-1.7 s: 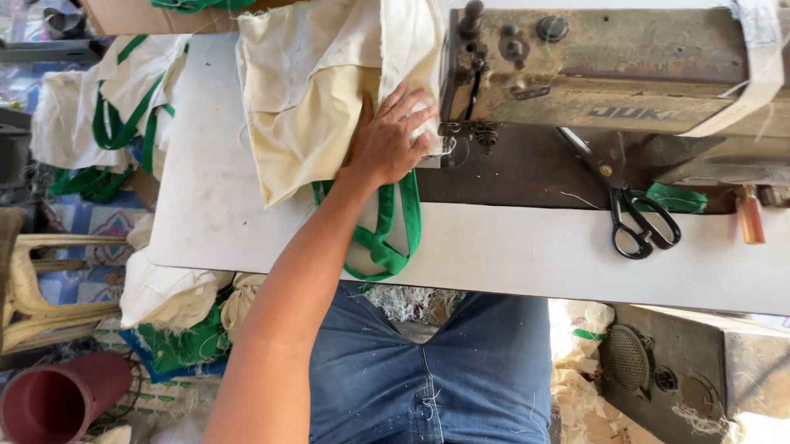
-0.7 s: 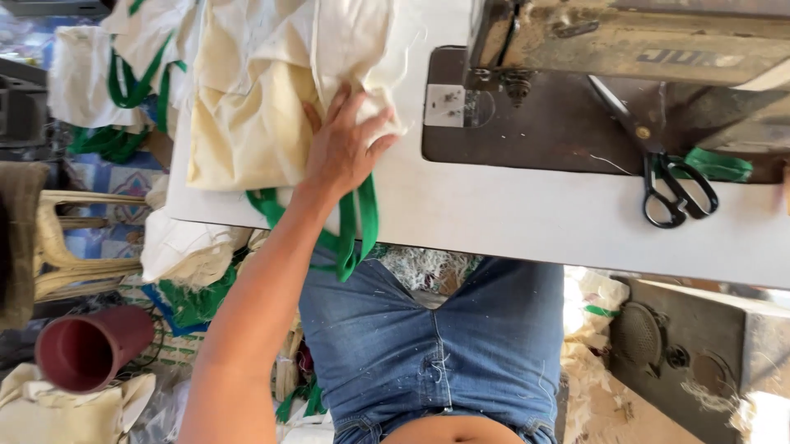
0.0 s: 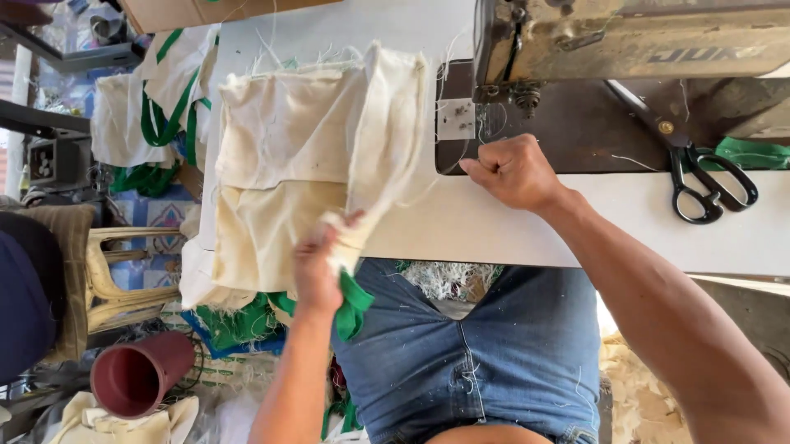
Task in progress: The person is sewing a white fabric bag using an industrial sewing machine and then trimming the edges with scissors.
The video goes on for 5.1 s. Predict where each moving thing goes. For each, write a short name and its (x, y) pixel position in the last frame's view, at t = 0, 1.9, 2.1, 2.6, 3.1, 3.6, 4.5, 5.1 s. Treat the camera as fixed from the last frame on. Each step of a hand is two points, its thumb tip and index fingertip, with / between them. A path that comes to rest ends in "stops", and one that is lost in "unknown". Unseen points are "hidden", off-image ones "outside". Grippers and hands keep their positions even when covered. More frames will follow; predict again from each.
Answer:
cream fabric bag with green handles: (315, 179) (285, 158) (343, 188) (321, 178) (320, 187) (314, 188) (320, 189) (336, 201)
black tailor's scissors: (675, 143) hidden (680, 144) (692, 224) (496, 340) (488, 341) (490, 319) (488, 313)
left hand: (334, 221)/(341, 220) (217, 189)/(255, 163) (375, 268)/(396, 220) (414, 154)/(396, 102) (439, 184)/(411, 114) (425, 180)/(402, 123) (440, 219)/(413, 133) (453, 243)/(427, 155)

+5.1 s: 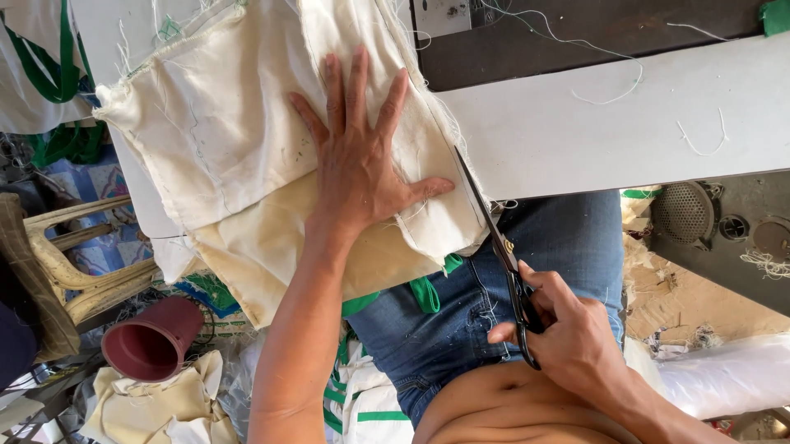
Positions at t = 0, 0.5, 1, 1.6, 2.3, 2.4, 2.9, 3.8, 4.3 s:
cream fabric bag with green handles: (294, 160) (316, 171) (331, 175) (344, 189) (344, 190) (345, 191) (344, 198) (353, 223) (356, 231)
black tailor's scissors: (509, 261) (509, 255) (509, 255) (500, 248) (498, 246) (498, 246) (497, 246) (496, 234) (488, 217)
left hand: (454, 184)/(403, 71) (473, 205)/(419, 92) (478, 237)/(431, 120) (480, 252)/(428, 136) (484, 259)/(434, 146) (475, 257)/(434, 146) (442, 134)/(425, 69) (454, 177)/(440, 113) (459, 193)/(447, 129)
right hand: (492, 331)/(522, 271) (490, 328)/(520, 266) (495, 324)/(516, 263) (487, 312)/(510, 258) (476, 313)/(514, 253) (474, 314)/(511, 259) (474, 317)/(508, 272) (469, 299)/(511, 250) (459, 281)/(501, 227)

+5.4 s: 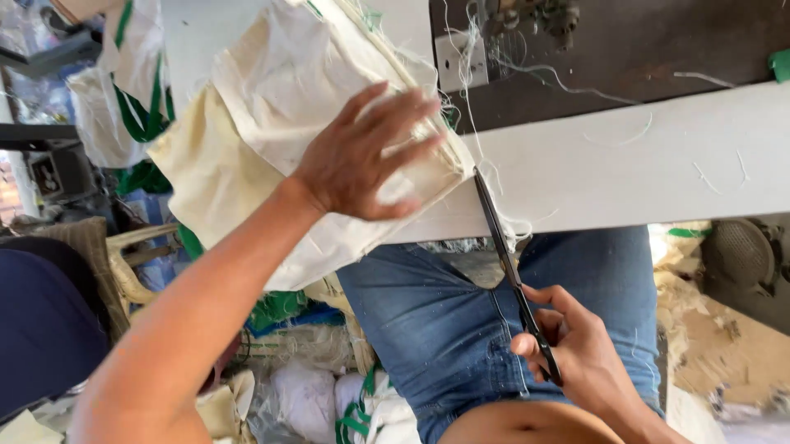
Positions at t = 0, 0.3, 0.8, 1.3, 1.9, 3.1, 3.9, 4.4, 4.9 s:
cream fabric bag with green handles: (302, 148) (293, 165) (288, 171) (285, 170) (286, 169) (304, 168) (322, 180) (321, 204) (337, 204)
black tailor's scissors: (515, 281) (519, 286) (495, 279) (500, 279) (497, 283) (500, 281) (488, 271) (487, 276) (482, 264)
left hand: (419, 196)/(436, 132) (421, 178)/(419, 184) (415, 204)/(413, 214) (414, 207)/(417, 215) (412, 208)/(416, 219) (430, 235)/(427, 246) (439, 278)/(437, 292) (428, 236)/(406, 205) (418, 183)/(404, 133)
right hand: (509, 331)/(517, 300) (503, 356)/(529, 301) (473, 349)/(512, 300) (475, 351)/(513, 291) (478, 352)/(507, 297) (478, 349)/(509, 291) (467, 334)/(499, 280) (467, 332)/(498, 285) (455, 326)/(495, 276)

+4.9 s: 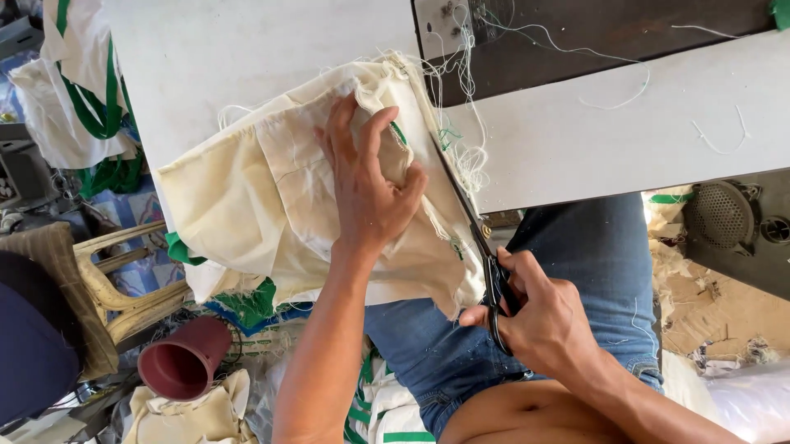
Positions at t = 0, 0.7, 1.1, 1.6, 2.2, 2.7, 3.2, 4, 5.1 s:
cream fabric bag with green handles: (327, 195) (332, 207) (338, 214) (333, 222) (305, 187) (271, 121) (260, 146) (226, 191) (267, 181)
black tailor's scissors: (485, 249) (491, 258) (491, 250) (490, 241) (541, 261) (580, 199) (605, 263) (504, 234) (517, 269)
left hand: (413, 167)/(396, 113) (430, 197)/(417, 149) (441, 224)/(433, 175) (443, 243)/(440, 198) (376, 152)/(295, 95) (372, 35)/outside (385, 77)/(371, 90) (366, 175)/(339, 150) (407, 185)/(399, 162)
right hand: (461, 316)/(498, 260) (469, 318)/(502, 264) (469, 316)/(504, 277) (465, 304)/(502, 246) (550, 319)/(543, 300) (573, 288)/(593, 211) (635, 347)/(623, 258) (506, 285)/(507, 244) (505, 352)/(538, 276)

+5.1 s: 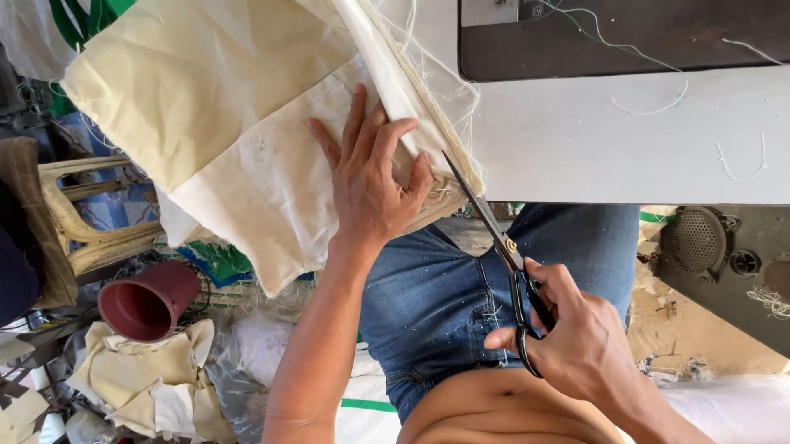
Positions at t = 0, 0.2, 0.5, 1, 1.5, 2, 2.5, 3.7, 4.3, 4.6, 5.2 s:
cream fabric bag with green handles: (272, 123) (267, 127) (265, 126) (270, 123) (272, 122) (279, 123) (293, 129) (304, 126) (299, 140) (305, 134) (300, 132)
black tailor's scissors: (512, 259) (519, 254) (516, 255) (520, 276) (517, 275) (519, 270) (514, 267) (510, 258) (511, 261) (512, 261) (534, 290)
left hand: (420, 154)/(416, 128) (419, 153)/(414, 129) (418, 153)/(413, 129) (423, 154)/(417, 132) (422, 155)/(417, 133) (431, 174)/(430, 148) (440, 184)/(438, 163) (449, 206)/(431, 167) (463, 128)/(435, 64) (407, 96)/(385, 78) (410, 111)/(387, 44)
right hand: (487, 338)/(531, 269) (491, 330)/(535, 266) (493, 330)/(532, 272) (502, 348)/(533, 288) (502, 335)/(526, 290) (507, 339)/(536, 278) (501, 330)/(527, 281) (475, 326)/(532, 259) (486, 327)/(527, 274) (488, 332)/(529, 275) (530, 350)/(550, 293)

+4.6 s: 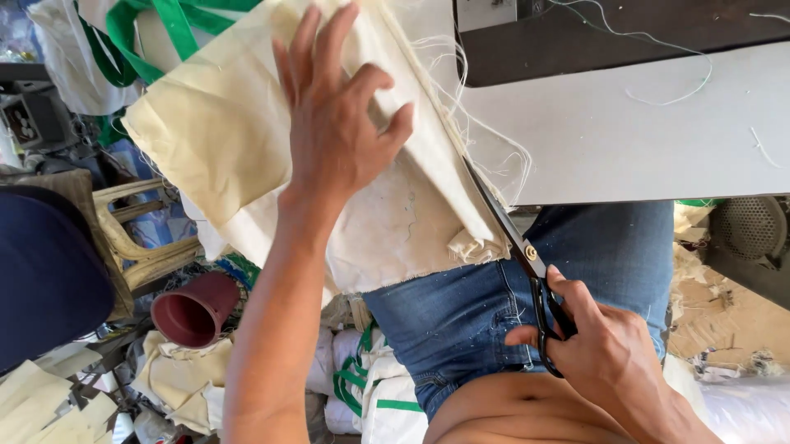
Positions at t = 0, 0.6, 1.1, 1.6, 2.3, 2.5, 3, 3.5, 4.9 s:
cream fabric bag with green handles: (315, 154) (310, 152) (307, 154) (299, 155) (313, 159) (318, 167) (314, 163) (323, 173) (337, 184)
black tailor's scissors: (533, 264) (558, 293) (513, 239) (518, 253) (539, 275) (511, 233) (504, 232) (511, 241) (504, 212)
left hand: (411, 108)/(388, 93) (415, 122)/(388, 58) (417, 136)/(395, 67) (417, 135)/(394, 70) (422, 130)/(401, 61) (418, 137)/(401, 67) (430, 134)/(420, 69) (445, 159)/(429, 84) (451, 153)/(432, 67)
right hand: (512, 337)/(552, 278) (557, 356)/(577, 295) (478, 313)/(538, 241) (486, 315)/(539, 260) (515, 344)/(548, 279) (483, 314)/(532, 240) (493, 295)/(524, 241) (484, 311)/(527, 252) (467, 284)/(525, 227)

